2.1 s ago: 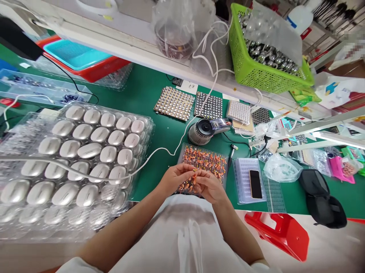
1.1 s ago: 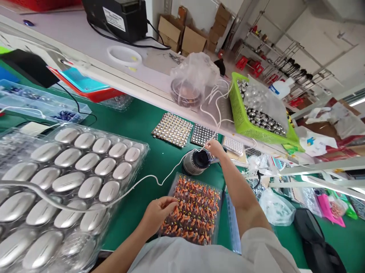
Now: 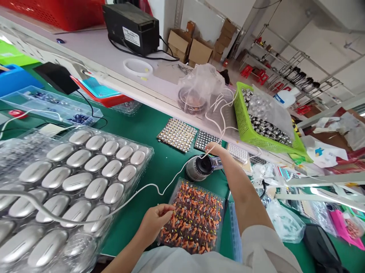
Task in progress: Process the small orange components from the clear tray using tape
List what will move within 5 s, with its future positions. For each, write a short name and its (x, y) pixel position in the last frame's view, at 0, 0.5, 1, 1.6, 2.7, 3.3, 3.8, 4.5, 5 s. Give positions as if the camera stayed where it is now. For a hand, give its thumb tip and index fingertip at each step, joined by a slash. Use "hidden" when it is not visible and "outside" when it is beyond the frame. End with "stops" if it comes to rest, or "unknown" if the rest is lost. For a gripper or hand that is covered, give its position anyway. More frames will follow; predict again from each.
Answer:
small orange flex-circuit component: (174, 209) (172, 202) (191, 217) (201, 240) (197, 240) (197, 243) (199, 242) (198, 239) (185, 269)
left hand: (174, 211)/(176, 213) (173, 203)/(173, 203) (191, 219)/(192, 216) (198, 245)/(202, 239) (194, 246)/(199, 234) (193, 243)/(194, 230) (194, 243)/(194, 235) (196, 242)/(196, 242) (188, 271)/(181, 266)
right hand: (205, 149)/(205, 147) (204, 151)/(206, 153) (205, 229)/(204, 226) (204, 245)/(204, 247) (200, 235)/(202, 238) (205, 243)/(201, 229) (201, 245)/(201, 244) (201, 241)/(201, 240) outside/(185, 261)

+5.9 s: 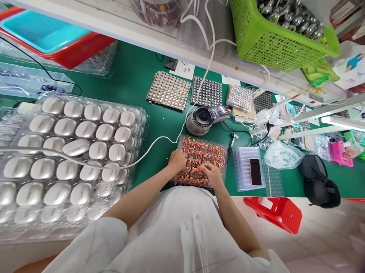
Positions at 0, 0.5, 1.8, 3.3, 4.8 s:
small orange flex-circuit component: hidden (188, 161) (190, 174) (180, 155) (198, 181)
left hand: (186, 158)/(187, 159) (186, 159)/(186, 160) (189, 173)/(190, 171) (180, 156)/(181, 156) (197, 183)/(199, 180)
right hand: (201, 167)/(200, 169) (203, 162)/(201, 165) (191, 178)/(191, 173) unknown

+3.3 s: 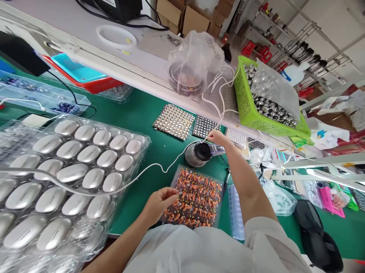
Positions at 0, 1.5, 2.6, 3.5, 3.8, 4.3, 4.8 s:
small orange flex-circuit component: (179, 194) (198, 234) (198, 228) (195, 230) (195, 232) (198, 230) (194, 233)
left hand: (179, 196)/(179, 194) (197, 236)/(198, 232) (197, 236)/(198, 227) (193, 234)/(187, 219) (196, 231)/(191, 220) (195, 236)/(199, 235) (192, 235)/(192, 235)

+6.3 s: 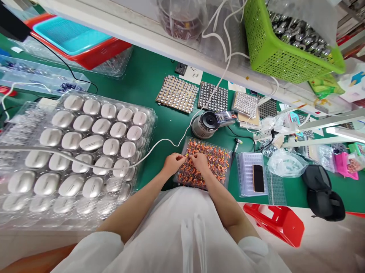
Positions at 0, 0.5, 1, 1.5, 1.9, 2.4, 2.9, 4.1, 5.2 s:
small orange flex-circuit component: hidden (185, 172) (193, 182) (196, 175) (201, 176) (202, 174) (189, 162) (202, 162) (202, 168)
left hand: (186, 158)/(185, 160) (184, 168)/(184, 176) (194, 180)/(191, 186) (194, 180)/(196, 171) (198, 178)/(201, 175) (199, 175)/(197, 172) (190, 163)/(189, 164) (203, 162)/(202, 159) (199, 172)/(203, 169)
right hand: (190, 155)/(192, 162) (195, 166)/(192, 159) (201, 176)/(198, 176) (203, 177)/(201, 179) (204, 175)/(204, 176) (204, 180)/(204, 175) (225, 134)/(222, 135) (205, 169)/(205, 163) (206, 170)/(203, 170)

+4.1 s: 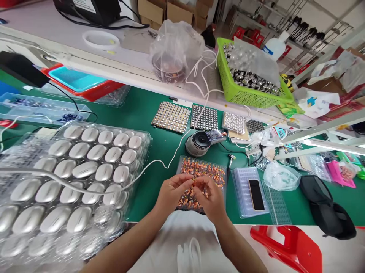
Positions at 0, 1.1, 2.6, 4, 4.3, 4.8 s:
small orange flex-circuit component: (193, 181) (193, 187) (189, 184) (179, 175) (176, 174) (173, 174)
left hand: (194, 181)/(193, 178) (189, 191)/(193, 188) (187, 185)/(187, 183) (179, 176)/(180, 175) (175, 174)/(177, 174) (172, 173)/(175, 175)
right hand: (196, 188)/(196, 182) (197, 189)/(194, 189) (193, 189)/(193, 186) (196, 130)/(195, 129) (192, 129)/(190, 130) (191, 131)/(190, 134)

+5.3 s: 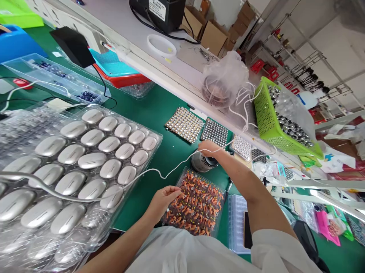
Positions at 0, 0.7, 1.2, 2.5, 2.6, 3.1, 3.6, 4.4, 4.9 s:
small orange flex-circuit component: (182, 190) (211, 208) (216, 227) (214, 223) (214, 223) (214, 226) stops
left hand: (182, 190)/(181, 191) (212, 210)/(210, 207) (213, 229)/(214, 224) (214, 231)/(215, 224) (214, 229)/(214, 224) (211, 229)/(208, 221) (212, 226)/(208, 212) (208, 227)/(207, 215) (209, 229)/(207, 218)
right hand: (203, 151)/(203, 153) (219, 220)/(217, 218) (219, 232)/(219, 233) (215, 223)/(216, 214) (216, 223)/(214, 212) (218, 228)/(216, 224) (216, 231)/(217, 230) (216, 228)/(216, 227) (216, 231)/(217, 232)

